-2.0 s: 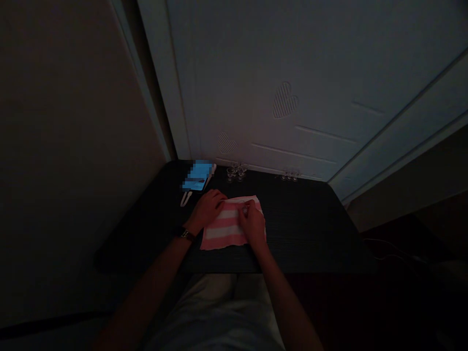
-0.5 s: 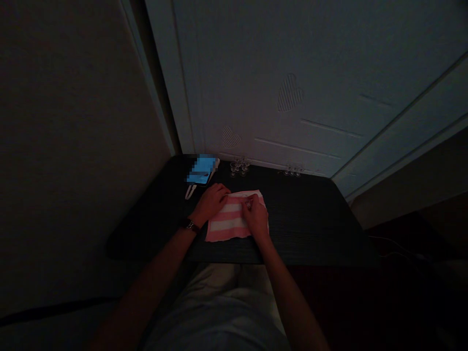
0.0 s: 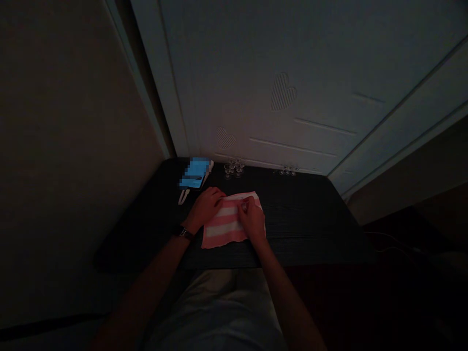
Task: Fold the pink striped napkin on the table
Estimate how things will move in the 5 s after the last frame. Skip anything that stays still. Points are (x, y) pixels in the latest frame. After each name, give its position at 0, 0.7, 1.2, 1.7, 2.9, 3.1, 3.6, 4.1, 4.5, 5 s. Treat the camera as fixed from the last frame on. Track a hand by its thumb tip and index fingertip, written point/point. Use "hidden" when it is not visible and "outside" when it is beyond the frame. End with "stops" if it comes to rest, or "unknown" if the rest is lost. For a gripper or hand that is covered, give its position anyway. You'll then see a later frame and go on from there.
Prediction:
pink and white striped napkin: (232, 220) (232, 220) (232, 220) (232, 220) (232, 220) (232, 220) (241, 211) (245, 206) stops
tiny clear stemmed glass: (244, 206) (236, 202) (235, 208) (237, 208) (236, 205) (235, 204) (242, 193) (246, 188) (248, 187) (254, 183)
left hand: (222, 200)/(227, 198) (230, 208)/(236, 197) (232, 209)/(237, 203) (232, 209)/(238, 204) (234, 207)/(239, 202) (235, 205)/(239, 201) (245, 196)/(248, 190) (246, 192)/(250, 186) (242, 190)/(245, 182) (239, 190)/(241, 183)
right hand: (242, 205)/(245, 202) (236, 212)/(237, 198) (239, 212)/(237, 200) (349, 215)/(350, 221) (347, 218)/(351, 225) (339, 208)/(342, 206) (245, 194)/(245, 192) (248, 190)/(249, 187) (253, 189)/(253, 188) (257, 188)/(257, 186)

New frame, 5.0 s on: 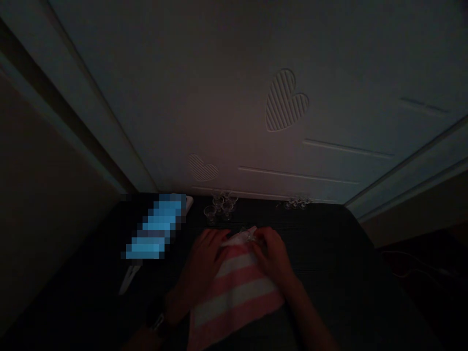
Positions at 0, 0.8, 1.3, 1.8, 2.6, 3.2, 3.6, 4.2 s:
pink and white striped napkin: (236, 285) (236, 290) (235, 290) (234, 287) (235, 289) (234, 293) (234, 294) (232, 288)
tiny clear stemmed glass: (249, 236) (246, 247) (244, 246) (247, 244) (247, 247) (245, 246) (246, 247) (246, 243)
left hand: (227, 248)/(231, 235) (228, 248)/(234, 239) (227, 245)/(235, 239) (229, 245)/(235, 241) (233, 252)/(237, 233) (232, 252)/(236, 234) (235, 255)/(238, 236) (229, 247)/(232, 231)
right hand: (254, 244)/(254, 240) (253, 252)/(247, 247) (249, 257)/(246, 249) (254, 252)/(250, 244) (254, 254)/(250, 244) (250, 252)/(254, 250) (247, 255)/(253, 256) (253, 250)/(252, 238)

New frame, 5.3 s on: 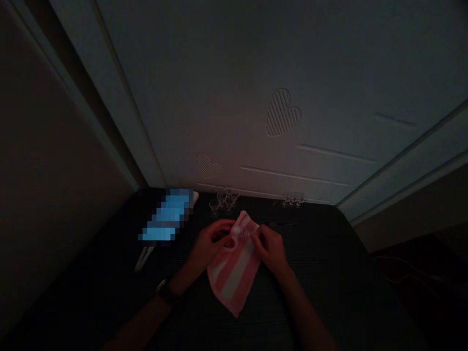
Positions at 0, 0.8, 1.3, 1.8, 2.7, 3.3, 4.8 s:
right hand: (252, 236)/(257, 242) (252, 237)/(252, 231) (254, 236)/(254, 239) (250, 240)/(249, 230) (256, 235)/(249, 227) (249, 240)/(249, 230) (254, 237)/(249, 226)

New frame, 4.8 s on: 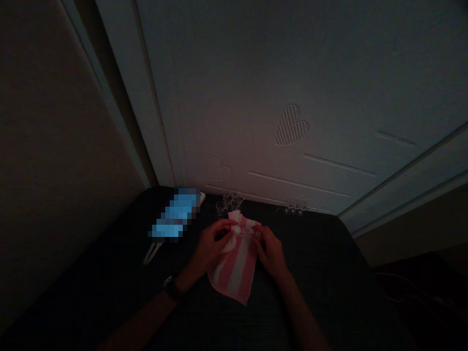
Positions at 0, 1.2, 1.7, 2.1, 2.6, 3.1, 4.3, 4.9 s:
right hand: (257, 240)/(252, 229) (251, 245)/(255, 246) (251, 244)/(252, 238) (259, 238)/(254, 227) (258, 239)/(253, 227) (249, 245)/(253, 241) (251, 244)/(250, 238) (252, 243)/(250, 234)

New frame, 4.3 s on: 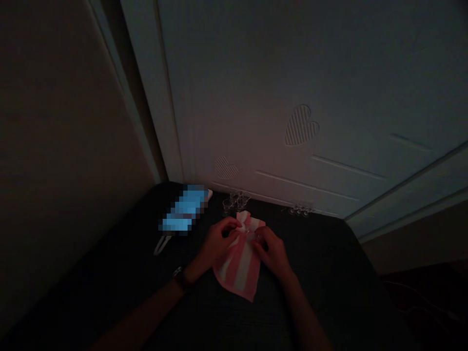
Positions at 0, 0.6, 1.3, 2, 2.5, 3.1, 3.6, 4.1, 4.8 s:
tiny clear stemmed glass: (249, 235) (249, 234) (249, 234) (250, 227) (251, 235) (252, 231) (250, 234) (250, 234) (258, 229)
right hand: (255, 242)/(254, 236) (257, 241)/(255, 232) (255, 242)/(255, 236) (259, 239)/(255, 227) (253, 243)/(258, 245) (258, 239)/(254, 231) (254, 242)/(253, 233) (254, 242)/(253, 233) (263, 234)/(262, 226)

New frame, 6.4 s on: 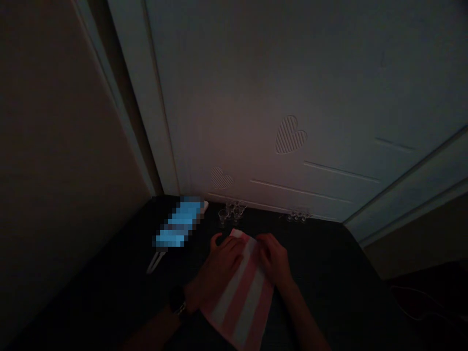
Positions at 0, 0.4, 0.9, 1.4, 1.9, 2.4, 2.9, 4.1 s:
pink and white striped napkin: (240, 289) (241, 284) (241, 283) (244, 281) (245, 270) (245, 265) (249, 263) (249, 263)
left hand: (240, 256)/(251, 249) (236, 256)/(253, 248) (241, 256)/(249, 252) (242, 259)/(248, 255) (246, 266)/(255, 248) (242, 260)/(248, 249) (236, 252)/(242, 244) (233, 250)/(241, 243)
right hand: (262, 247)/(255, 240) (265, 247)/(259, 241) (265, 245)/(259, 240) (265, 245)/(259, 240) (269, 245)/(262, 242) (271, 244)/(264, 240) (272, 243)/(265, 239) (255, 247)/(251, 241)

